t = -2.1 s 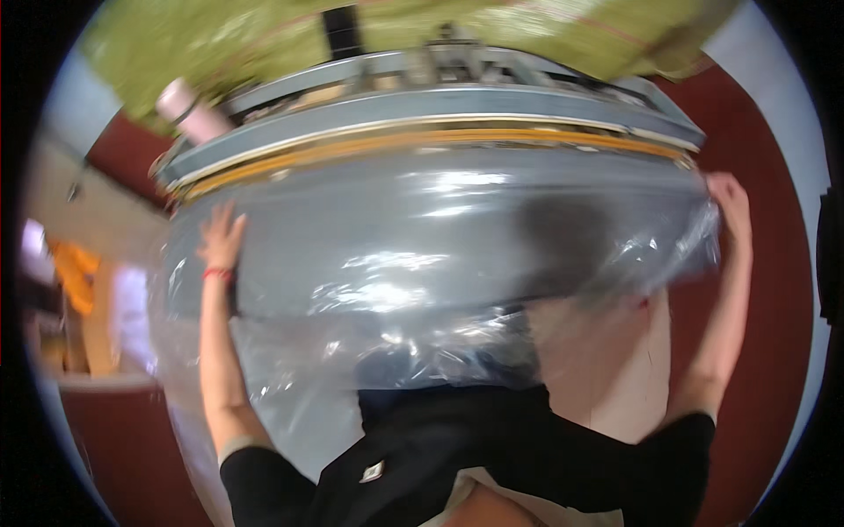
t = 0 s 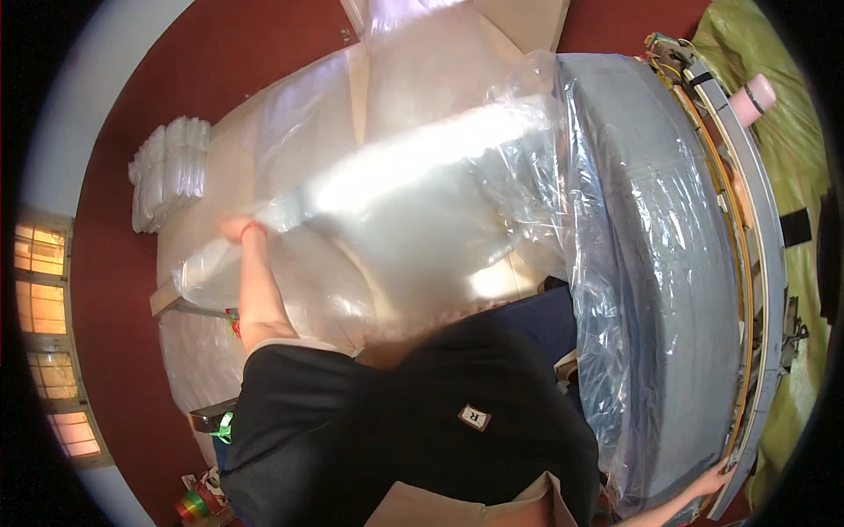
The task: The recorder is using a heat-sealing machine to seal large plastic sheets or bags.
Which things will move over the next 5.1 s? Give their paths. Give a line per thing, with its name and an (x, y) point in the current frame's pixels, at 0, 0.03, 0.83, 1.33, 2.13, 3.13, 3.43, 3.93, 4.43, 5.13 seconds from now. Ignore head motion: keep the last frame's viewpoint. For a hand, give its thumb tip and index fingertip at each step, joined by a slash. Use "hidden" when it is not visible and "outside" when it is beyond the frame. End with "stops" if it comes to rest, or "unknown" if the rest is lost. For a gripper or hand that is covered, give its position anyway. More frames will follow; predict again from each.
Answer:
large clear plastic sheet: (541, 224) (541, 222) (650, 309) (699, 472) (658, 431) (628, 325) (551, 284) (623, 319) (653, 351) (680, 371)
left hand: (232, 206)/(234, 209) (234, 190)/(234, 192) (714, 71)/(734, 80) (762, 207)/(761, 207) (696, 244)/(689, 242) (666, 171)/(676, 165) (637, 183)/(662, 163) (680, 165)/(676, 157) (690, 152)/(690, 148) (675, 98)/(668, 101)
right hand: (731, 455)/(740, 460) (734, 448)/(742, 452) (633, 420)/(639, 408) outside (664, 526)/outside outside outside outside outside (702, 503)/(698, 505)

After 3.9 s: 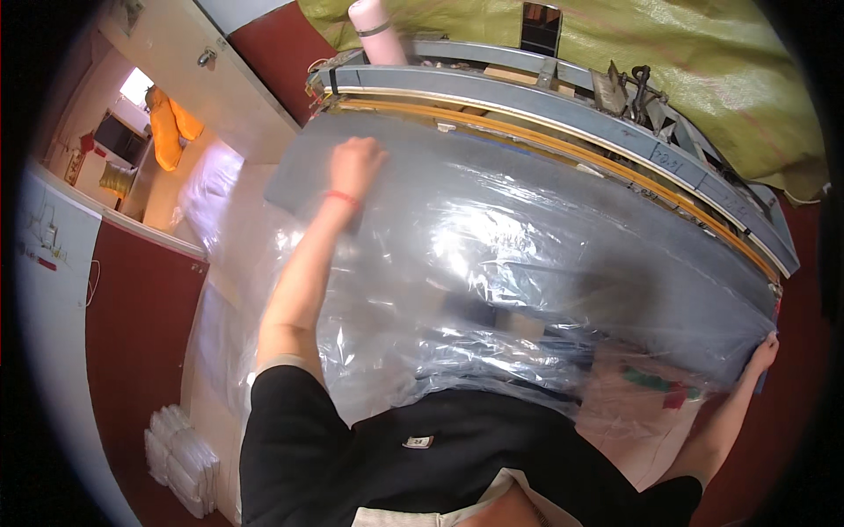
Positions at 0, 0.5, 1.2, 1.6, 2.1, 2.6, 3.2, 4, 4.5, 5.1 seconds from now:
large clear plastic sheet: (481, 290) (520, 286) (570, 263) (565, 263) (533, 292) (457, 320) (488, 337) (599, 312) (604, 315) (528, 326)
left hand: (375, 158)/(367, 157) (374, 137)/(373, 133) (348, 106)/(348, 114) (350, 107)/(358, 107) (371, 139)/(374, 138) (334, 197)/(339, 187) (235, 184)/(241, 176) (433, 127)/(432, 120) (722, 321)/(719, 319) (267, 238)/(267, 239)
right hand: (768, 326)/(766, 330) (777, 335)/(774, 329) (762, 264)/(760, 269) (771, 272)/(764, 273) (785, 303)/(789, 302) (476, 206)/(485, 200) (776, 355)/(773, 357) (763, 318)/(762, 325) stops

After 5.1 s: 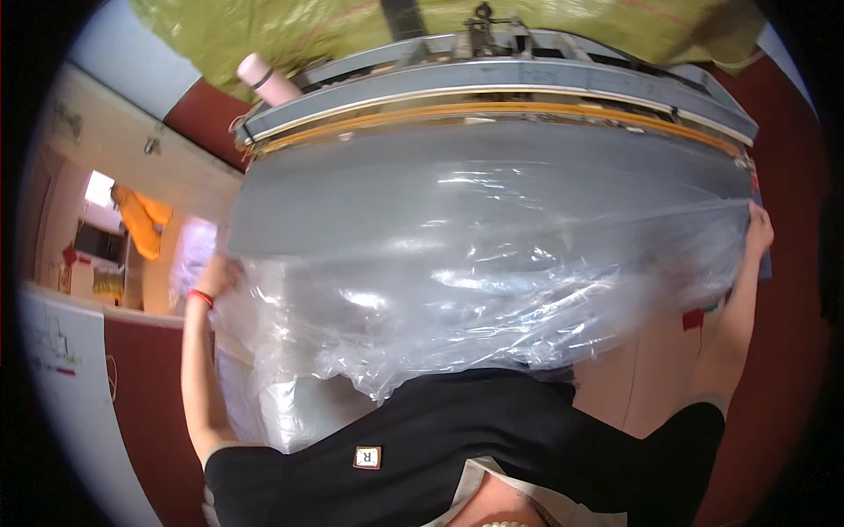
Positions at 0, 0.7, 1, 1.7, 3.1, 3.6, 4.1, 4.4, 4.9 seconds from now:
large clear plastic sheet: (462, 283) (474, 287) (453, 278) (490, 239) (445, 258) (418, 292) (417, 303) (443, 263) (510, 273)
left hand: (238, 277)/(239, 278) (329, 229)/(319, 218) (324, 189)/(317, 190) (293, 159)/(297, 161) (288, 196)/(288, 193) (269, 251)/(270, 249) (210, 253)/(212, 242) (249, 193)/(237, 186) (377, 134)/(379, 133)
right hand: (753, 204)/(754, 205) (758, 206)/(758, 208) (761, 208)/(761, 210) (744, 163)/(746, 166) (759, 174)/(767, 164) (415, 181)/(422, 180) (782, 222)/(778, 223) (763, 221)/(765, 225) (754, 212)/(759, 219)

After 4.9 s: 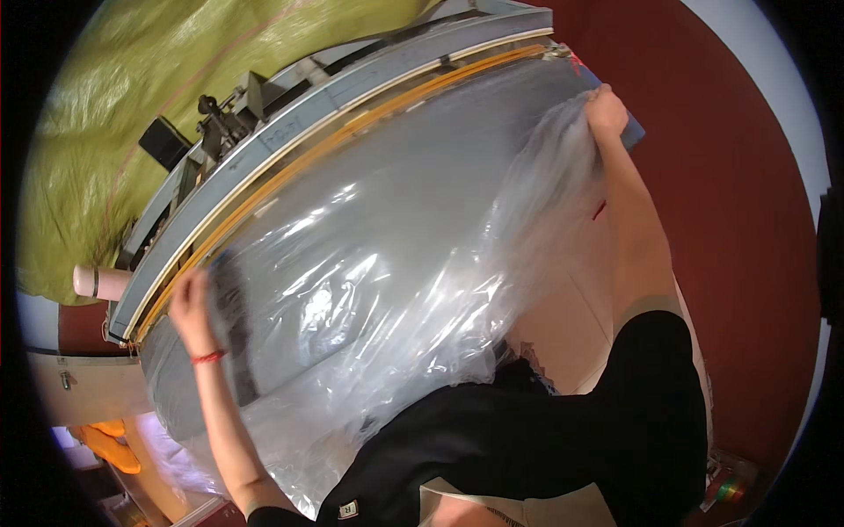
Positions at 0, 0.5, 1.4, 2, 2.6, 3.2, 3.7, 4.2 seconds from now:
large clear plastic sheet: (396, 303) (422, 289) (337, 359) (327, 370) (321, 356) (327, 350) (347, 286) (357, 256)
left hand: (198, 276)/(199, 271) (480, 179)/(484, 168) (236, 419)/(208, 401) (192, 397)/(184, 391) (174, 368)/(175, 373) (173, 364)/(171, 366) (142, 364)/(147, 365) (135, 345)/(139, 346)
right hand: (595, 94)/(603, 96) (587, 94)/(596, 96) (604, 91)/(611, 91) (609, 87)/(615, 87) (609, 89)/(615, 88) (634, 89)/(626, 88) (571, 57)/(573, 61) (551, 49)/(558, 55)

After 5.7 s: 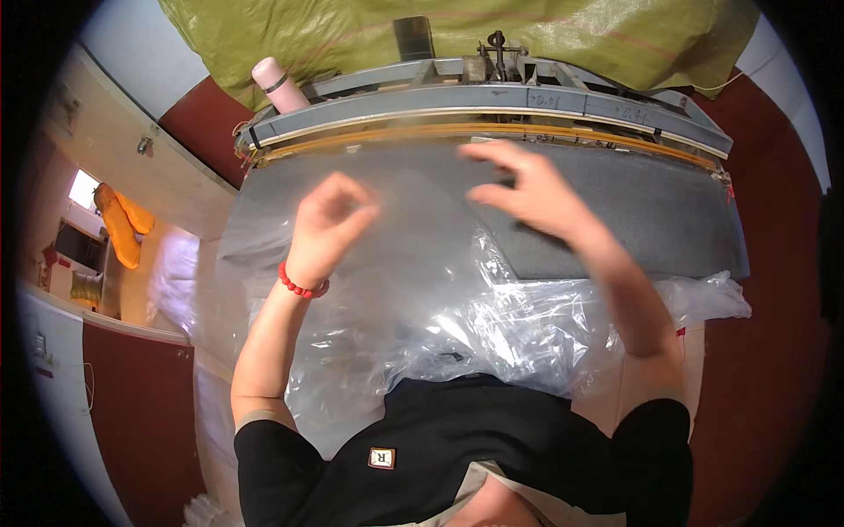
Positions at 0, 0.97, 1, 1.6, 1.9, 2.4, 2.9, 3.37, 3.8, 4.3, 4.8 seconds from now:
large clear plastic sheet: (422, 296) (428, 286) (430, 285) (455, 281) (514, 288) (558, 289) (485, 295) (437, 257) (451, 257) (468, 279) (483, 267)
left hand: (380, 211)/(365, 206) (398, 198)/(395, 172) (388, 202)/(384, 175) (297, 200)/(282, 180) (491, 158)/(495, 155) (682, 288)/(681, 279) (338, 314)/(347, 307) (316, 211)/(318, 178) (252, 223)/(242, 234) (375, 213)/(366, 183) (371, 176)/(367, 172)
right hand: (479, 195)/(467, 153) (520, 162)/(512, 161) (546, 157)/(538, 154) (737, 226)/(738, 225) (737, 217)/(733, 224) (734, 215)/(729, 220) (736, 216)/(735, 219) (740, 223)/(739, 226) (741, 223)/(739, 227) (744, 223)/(737, 226) (794, 269)/(792, 262)

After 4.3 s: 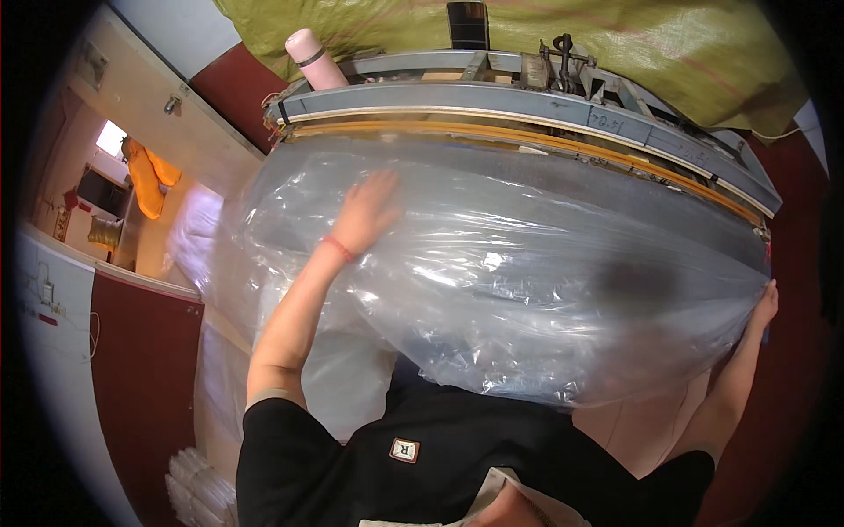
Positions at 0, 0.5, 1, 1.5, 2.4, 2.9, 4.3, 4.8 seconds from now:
large clear plastic sheet: (488, 283) (507, 288) (523, 260) (535, 247) (463, 266) (506, 283) (524, 282) (529, 276)
left hand: (400, 213)/(395, 179) (402, 171)/(398, 166) (328, 139)/(329, 145) (322, 132)/(324, 144) (263, 184)/(259, 178) (335, 271)/(336, 255) (405, 148)/(394, 146) (372, 129)/(377, 134)
right hand: (772, 281)/(765, 281) (808, 345)/(808, 335) (755, 223)/(754, 223) (750, 213)/(749, 217) (542, 193)/(551, 199) (742, 287)/(743, 290) (746, 290)/(746, 296) (750, 253)/(746, 253)

